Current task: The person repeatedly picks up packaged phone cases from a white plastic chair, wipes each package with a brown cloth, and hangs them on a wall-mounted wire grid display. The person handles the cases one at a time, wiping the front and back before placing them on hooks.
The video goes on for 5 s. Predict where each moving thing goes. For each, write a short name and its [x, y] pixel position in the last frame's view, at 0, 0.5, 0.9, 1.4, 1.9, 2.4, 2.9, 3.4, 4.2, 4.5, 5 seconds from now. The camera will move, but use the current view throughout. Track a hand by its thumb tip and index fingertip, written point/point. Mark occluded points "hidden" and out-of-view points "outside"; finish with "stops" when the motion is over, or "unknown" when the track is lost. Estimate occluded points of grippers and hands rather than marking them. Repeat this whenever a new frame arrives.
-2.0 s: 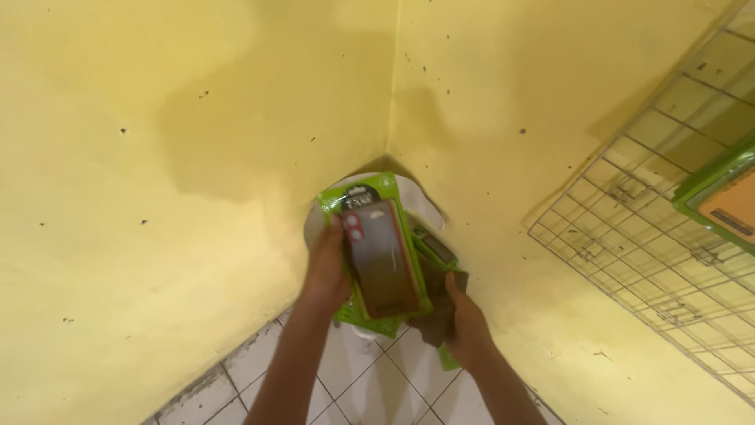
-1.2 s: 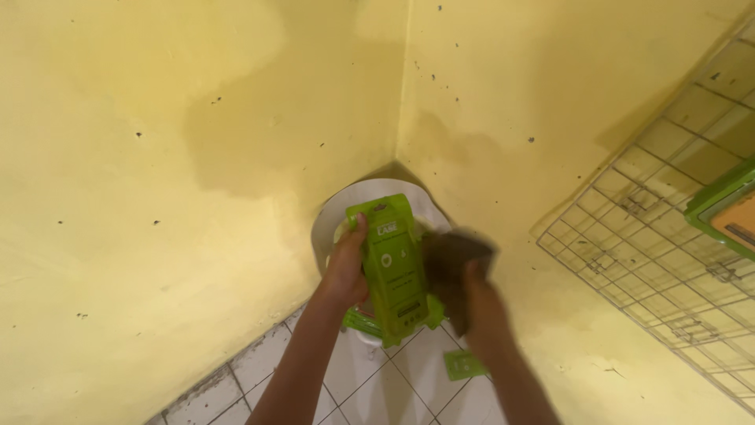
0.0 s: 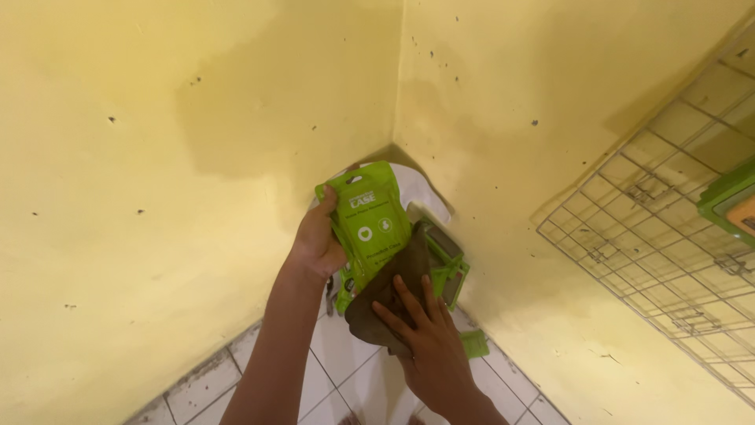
red-trimmed phone case in green package: [373, 236] [386, 274] [389, 286] [362, 261] [315, 234] [335, 267] [385, 241] [543, 288] outside hidden hidden
brown cloth: [389, 297] [452, 264] [408, 259] [379, 302] [383, 267] [378, 247] stops
left hand: [327, 184]/[360, 170] [348, 222]/[376, 219] [349, 226]/[382, 227] [328, 215]/[354, 213] [293, 207]/[311, 214] [322, 245]/[338, 255] [376, 221]/[386, 219] [523, 279]/[535, 238] outside unknown
right hand: [398, 348]/[374, 305] [460, 276]/[454, 274] [419, 285]/[407, 246] [392, 327]/[380, 284] [391, 258]/[396, 268] [367, 252]/[381, 238] [384, 250]/[392, 238] [561, 299]/[572, 288] outside unknown

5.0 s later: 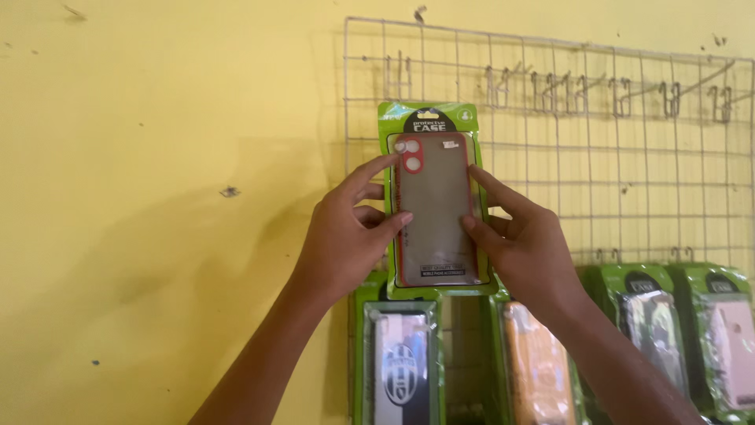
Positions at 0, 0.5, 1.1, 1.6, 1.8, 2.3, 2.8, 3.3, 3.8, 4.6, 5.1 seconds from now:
red-trimmed phone case in green package: [434, 198] [405, 159] [405, 130] [399, 146] [398, 147] [388, 167] hidden hidden hidden hidden hidden
left hand: [409, 218]/[395, 153] [381, 175]/[373, 120] [380, 146]/[373, 101] [375, 172]/[368, 129] [375, 179]/[369, 133] [365, 211]/[353, 159] outside outside outside outside unknown
right hand: [465, 221]/[468, 165] [432, 176]/[442, 125] [430, 149]/[440, 106] [423, 170]/[431, 127] [422, 178]/[432, 131] [415, 204]/[424, 158] outside/[355, 417] outside outside outside outside

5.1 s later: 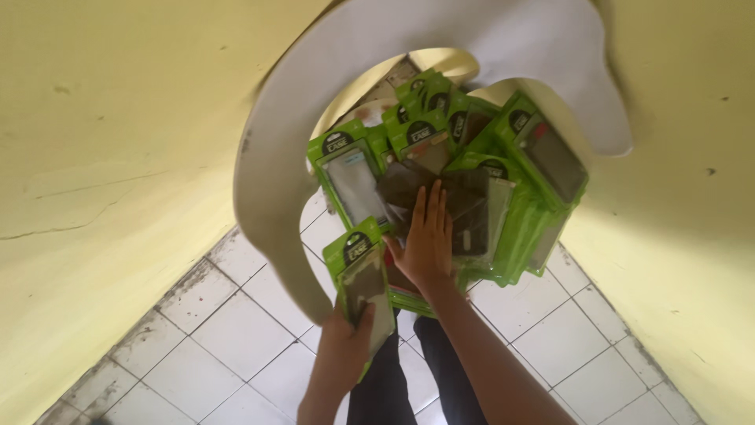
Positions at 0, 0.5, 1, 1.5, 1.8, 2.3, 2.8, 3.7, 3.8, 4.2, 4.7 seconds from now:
dark gray phone case in green package: [363, 289] [372, 325] outside hidden hidden hidden hidden hidden hidden hidden hidden
left hand: [370, 305]/[358, 293] [369, 319]/[356, 287] outside/[591, 358] unknown
right hand: [389, 235]/[425, 191] [440, 231]/[446, 223] unknown

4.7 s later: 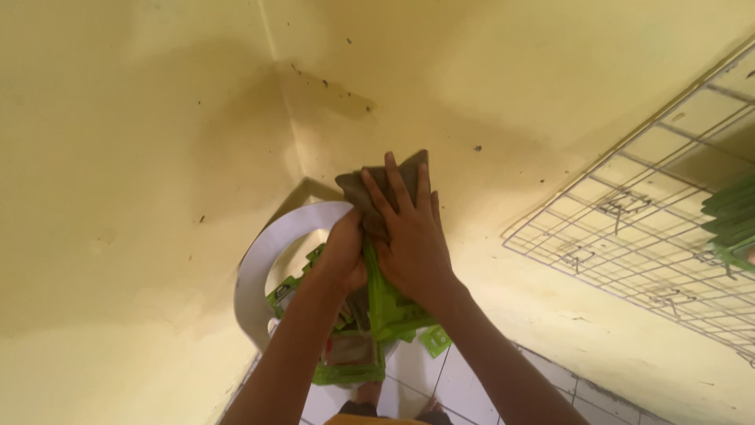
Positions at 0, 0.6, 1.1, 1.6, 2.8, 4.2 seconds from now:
dark gray phone case in green package: [395, 274] [362, 235] [274, 247] [296, 359] [641, 266] hidden
brown cloth: [385, 195] [360, 260] [347, 302] [344, 291] hidden hidden
left hand: [367, 199]/[401, 194] [323, 189]/[358, 185] [227, 228]/[255, 215] [258, 336]/[285, 327] [615, 257]/[613, 217] unknown
right hand: [374, 230]/[364, 172] [351, 314]/[337, 259] [352, 333]/[337, 307] [336, 316]/[334, 292] [674, 315]/[696, 250] unknown

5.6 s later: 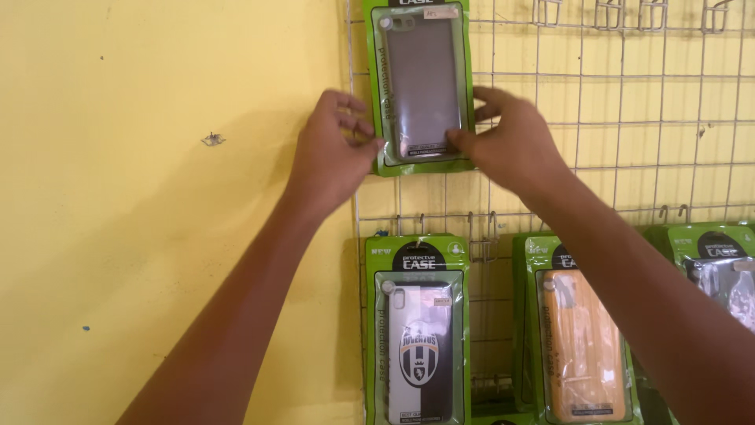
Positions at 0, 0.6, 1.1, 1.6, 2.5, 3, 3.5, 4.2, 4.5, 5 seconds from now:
left hand: [381, 140]/[364, 107] outside outside outside outside outside outside unknown
right hand: [452, 138]/[471, 91] outside outside outside outside outside outside unknown

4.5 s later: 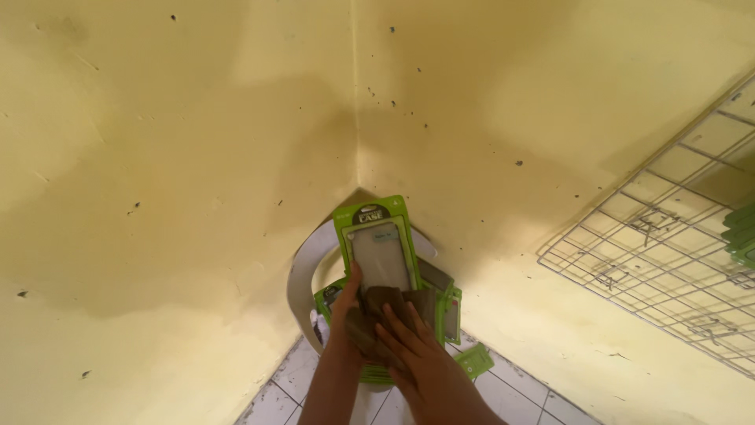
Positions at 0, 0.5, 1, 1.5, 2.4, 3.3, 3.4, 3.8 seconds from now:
clear phone case in green package: [380, 266] [399, 275] [390, 303] [435, 273] [417, 298] [348, 272] [333, 283] [337, 330]
brown cloth: [389, 319] [431, 243] [442, 263] [447, 253] [411, 224] [372, 323] [388, 332] [380, 292]
left hand: [352, 263]/[388, 261] [398, 290]/[388, 255] [370, 297]/[368, 277] [420, 268]/[430, 245] [393, 232]/[418, 228] [316, 241]/[343, 237] [297, 253]/[322, 248] [311, 305]/[332, 307]
right hand: [393, 366]/[382, 330] [418, 271]/[430, 234] [459, 249]/[440, 255] [452, 270]/[459, 240] [399, 248]/[394, 213] [376, 359]/[369, 333] [382, 345]/[379, 324] [370, 303]/[372, 290]

